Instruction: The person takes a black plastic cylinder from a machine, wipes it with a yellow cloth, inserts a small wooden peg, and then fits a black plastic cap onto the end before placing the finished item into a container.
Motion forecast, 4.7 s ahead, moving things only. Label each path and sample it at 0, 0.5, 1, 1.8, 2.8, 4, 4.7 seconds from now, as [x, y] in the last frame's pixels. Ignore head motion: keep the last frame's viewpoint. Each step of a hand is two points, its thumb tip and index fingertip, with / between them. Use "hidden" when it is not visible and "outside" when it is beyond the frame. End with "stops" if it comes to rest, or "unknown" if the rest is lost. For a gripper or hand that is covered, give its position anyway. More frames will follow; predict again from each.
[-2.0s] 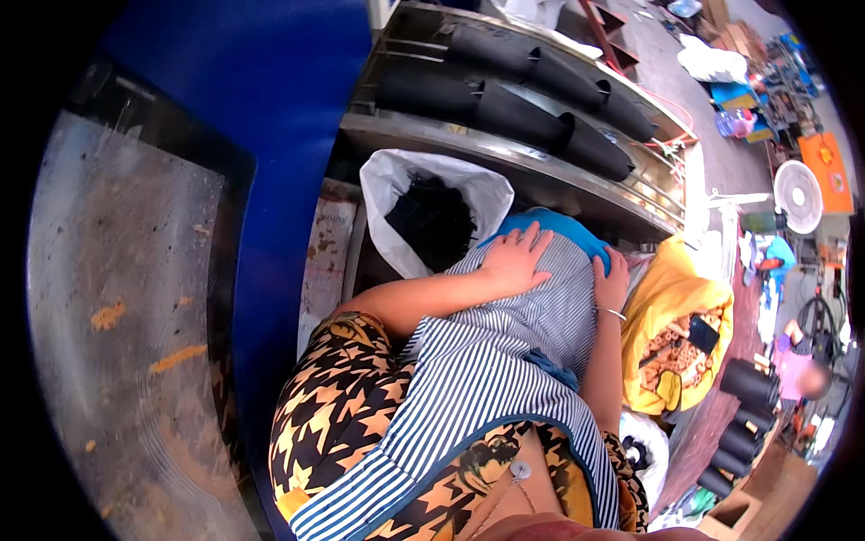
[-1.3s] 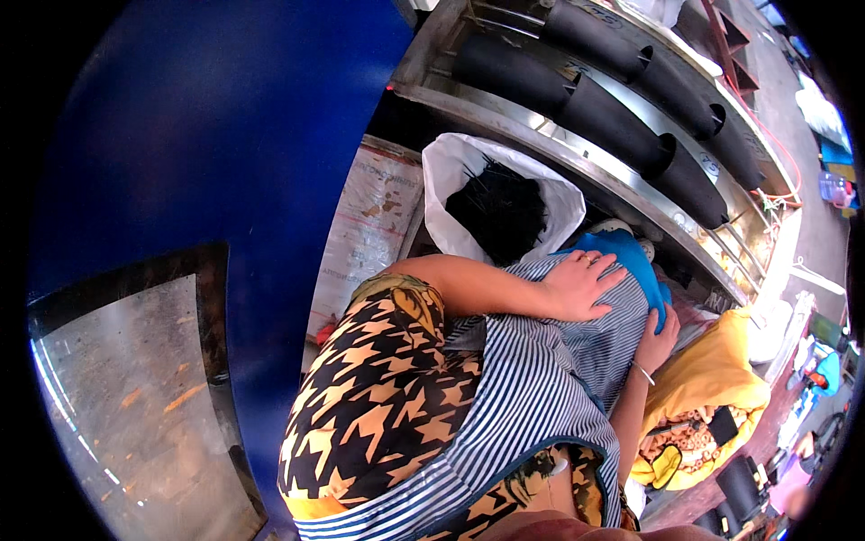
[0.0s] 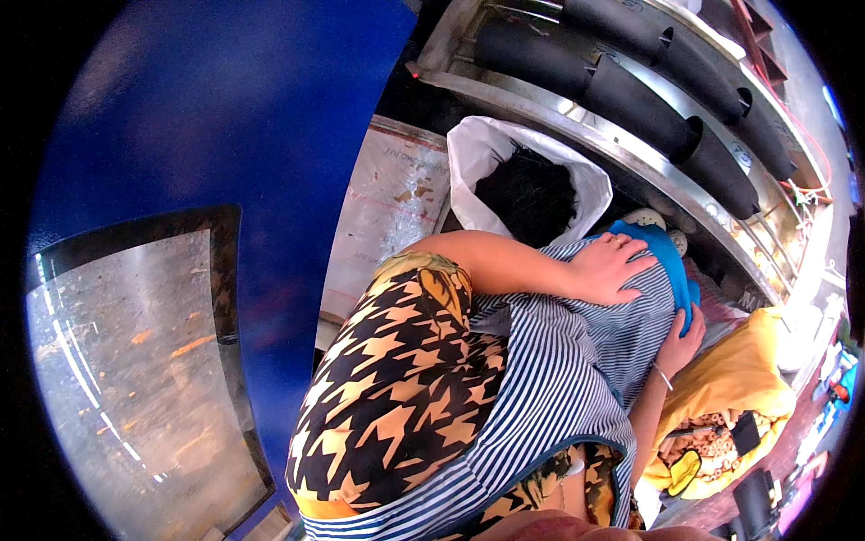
left hand: [634, 296]/[653, 259] [633, 293]/[652, 259] [633, 294]/[652, 259] [633, 297]/[654, 264] [624, 285]/[638, 257] [511, 156]/[513, 146] [459, 165]/[453, 152]
right hand: [683, 312]/[695, 305] [683, 314]/[694, 307] [684, 315]/[694, 307] [683, 319]/[694, 312] [629, 258]/[636, 244] [614, 269]/[620, 255] [629, 298]/[635, 285]

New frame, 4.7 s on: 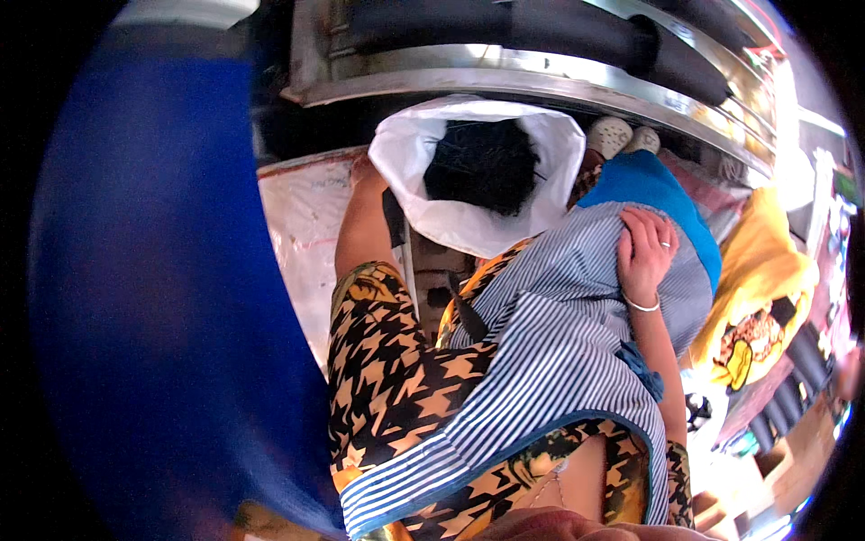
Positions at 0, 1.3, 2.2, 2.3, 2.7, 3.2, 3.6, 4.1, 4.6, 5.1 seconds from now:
black plastic cylinder: hidden [472, 159] outside outside outside outside outside outside stops
black plastic cylinder: [687, 65] [687, 65] [687, 65] [687, 65] [687, 65] [687, 65] [687, 65] [687, 65] [681, 76] [707, 79]
left hand: [395, 161]/[383, 151] [408, 123]/[426, 122] [285, 57]/[297, 44] [304, 12]/[310, 21] outside outside outside outside [682, 73]/[685, 61] [706, 30]/[705, 9]
right hand: [628, 231]/[628, 215] [500, 221]/[505, 176] [590, 188]/[595, 188] [590, 185]/[595, 189] [596, 199]/[601, 202] [587, 198]/[594, 201] [592, 205]/[598, 209] [577, 199]/[582, 204] [603, 206]/[605, 206] [578, 192]/[581, 194]

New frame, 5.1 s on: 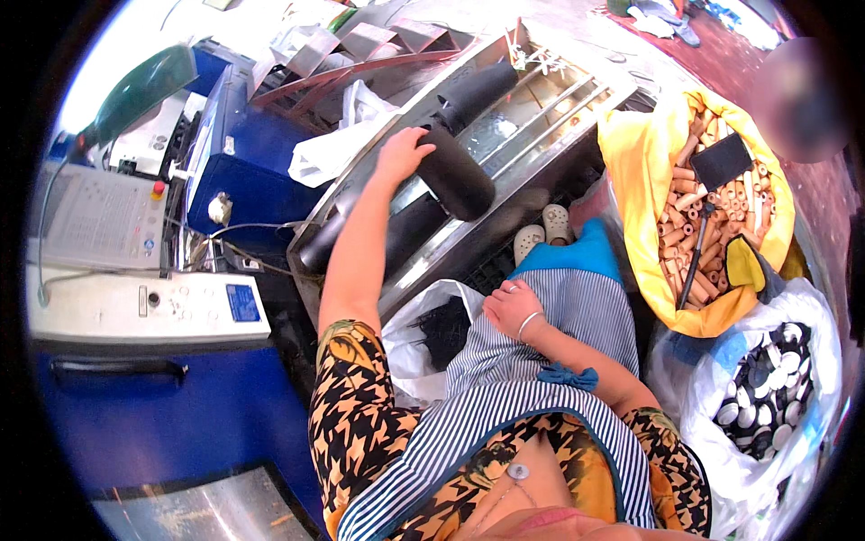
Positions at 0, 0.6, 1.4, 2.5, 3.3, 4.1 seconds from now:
black plastic cylinder: [454, 174] [451, 183] [443, 201] [420, 208] [448, 228] [423, 193]
yellow and gray cloth: [747, 266] [747, 266] [738, 263] [437, 214] [473, 224] [393, 230]
left hand: [432, 147]/[424, 132] [417, 156]/[409, 143] [409, 184]/[415, 169] [418, 206]/[405, 184] [457, 237]/[450, 212] [397, 276]/[377, 268]
right hand: [490, 309]/[496, 308] [491, 315]/[496, 312] [744, 263]/[763, 245] [433, 198]/[442, 197] [491, 221]/[483, 223] [405, 265]/[396, 231]

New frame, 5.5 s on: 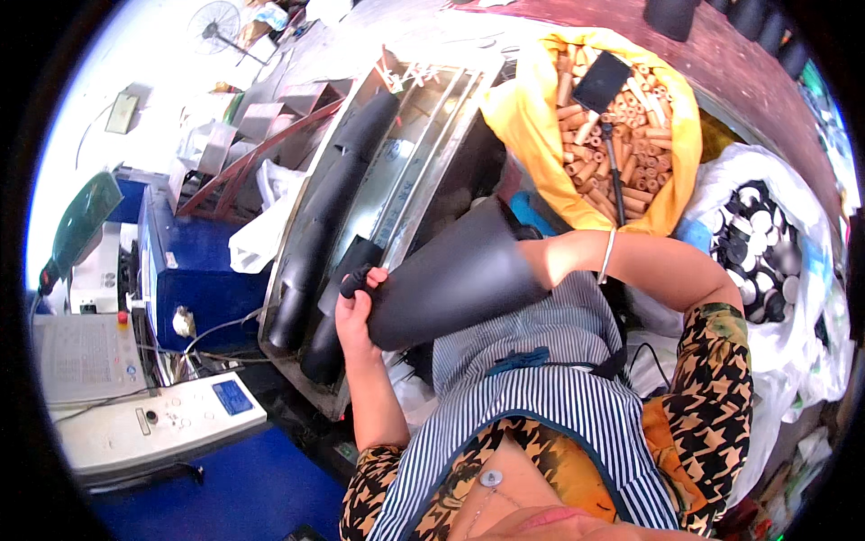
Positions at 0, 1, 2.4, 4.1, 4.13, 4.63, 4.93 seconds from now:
black plastic cylinder: [457, 277] [505, 270] [504, 267] [515, 264] [506, 260] [435, 227] [415, 254]
wooden peg: hidden hidden [491, 295] [457, 258] [447, 248] [421, 283] [411, 306]
black and white stopper cap: hidden hidden hidden hidden hidden [620, 237] [455, 246]
left hand: [356, 290]/[374, 285] [450, 302]/[440, 289] [432, 279]/[468, 284] [449, 285]/[442, 269] [439, 281]/[435, 267] [439, 280]/[446, 271] [424, 290]/[441, 279]
right hand: [501, 297]/[493, 296] [584, 162]/[582, 145] [512, 301]/[490, 281] [692, 268]/[702, 257] [694, 267]/[704, 259] [621, 251]/[645, 213] [468, 288]/[466, 225]

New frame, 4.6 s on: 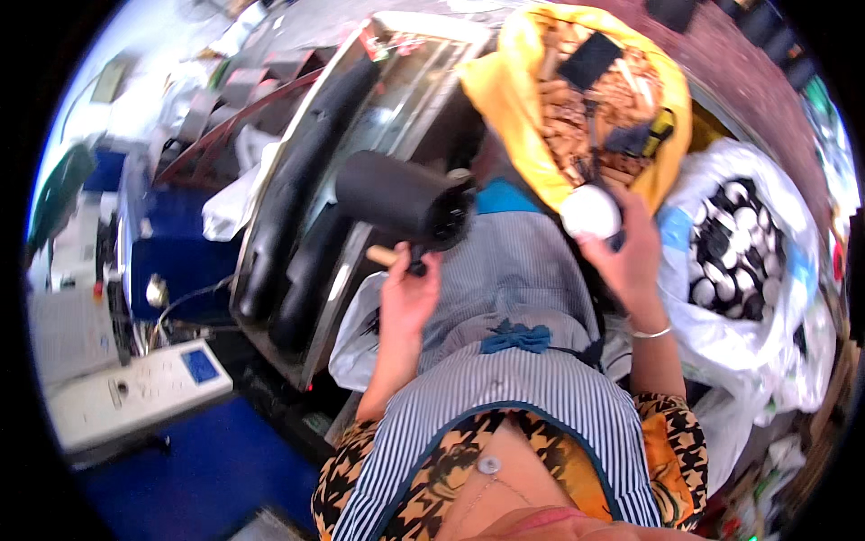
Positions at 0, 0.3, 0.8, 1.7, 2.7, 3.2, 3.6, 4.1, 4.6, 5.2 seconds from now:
black plastic cylinder: [399, 197] [369, 228] [357, 229] [350, 230] [420, 224] [492, 255] [464, 246] [414, 276] [440, 285] [454, 231]
wooden peg: [383, 256] [355, 285] [341, 286] [349, 291] [426, 303] [441, 259] [424, 247] [333, 277] [371, 220] [407, 272]
black and white stopper cap: [592, 214] [413, 216] [399, 229] [426, 219] [476, 244] hidden hidden hidden hidden hidden
black round base cap: hidden hidden hidden hidden hidden hidden [648, 386] [511, 211] [519, 260] [527, 202]
left hand: [401, 253]/[409, 243] [384, 263]/[403, 252] [380, 266]/[393, 257] [395, 268]/[404, 257] [424, 272]/[415, 267] [395, 269]/[383, 249] [411, 264]/[398, 246] [340, 296]/[337, 276] [354, 239]/[368, 231] [390, 300]/[389, 285]
right hand: [593, 228]/[620, 190] [427, 260]/[424, 194] [442, 238]/[383, 223] [445, 244]/[423, 186] [496, 227]/[471, 248] [662, 383]/[670, 379] [648, 378]/[649, 368] [536, 241]/[519, 195] [552, 358]/[521, 284] [545, 179]/[515, 177]

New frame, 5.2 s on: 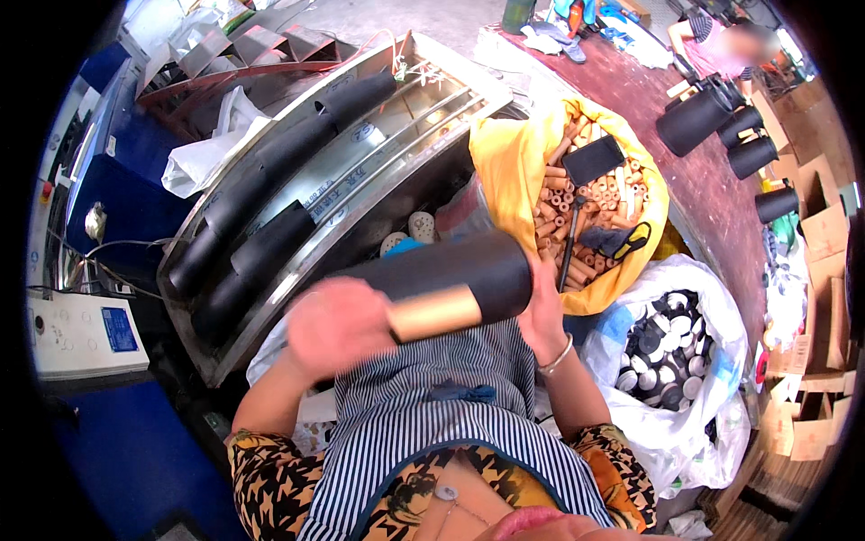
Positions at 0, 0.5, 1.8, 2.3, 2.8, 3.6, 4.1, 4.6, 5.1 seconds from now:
black plastic cylinder: [439, 277] [493, 351] [693, 124] stops
wooden peg: [434, 314] [506, 371] [690, 121] stops
left hand: [376, 329]/[383, 314] [460, 381]/[474, 350] [428, 272]/[421, 264] [434, 265]/[431, 260] [357, 248]/[385, 220] [378, 248]/[381, 224] [373, 284]/[348, 243] [325, 290]/[318, 265] [351, 289]/[324, 260]
right hand: [537, 257]/[506, 245] [495, 358]/[496, 320] [642, 134]/[655, 131] [416, 297]/[390, 282] [423, 191]/[376, 160] unknown

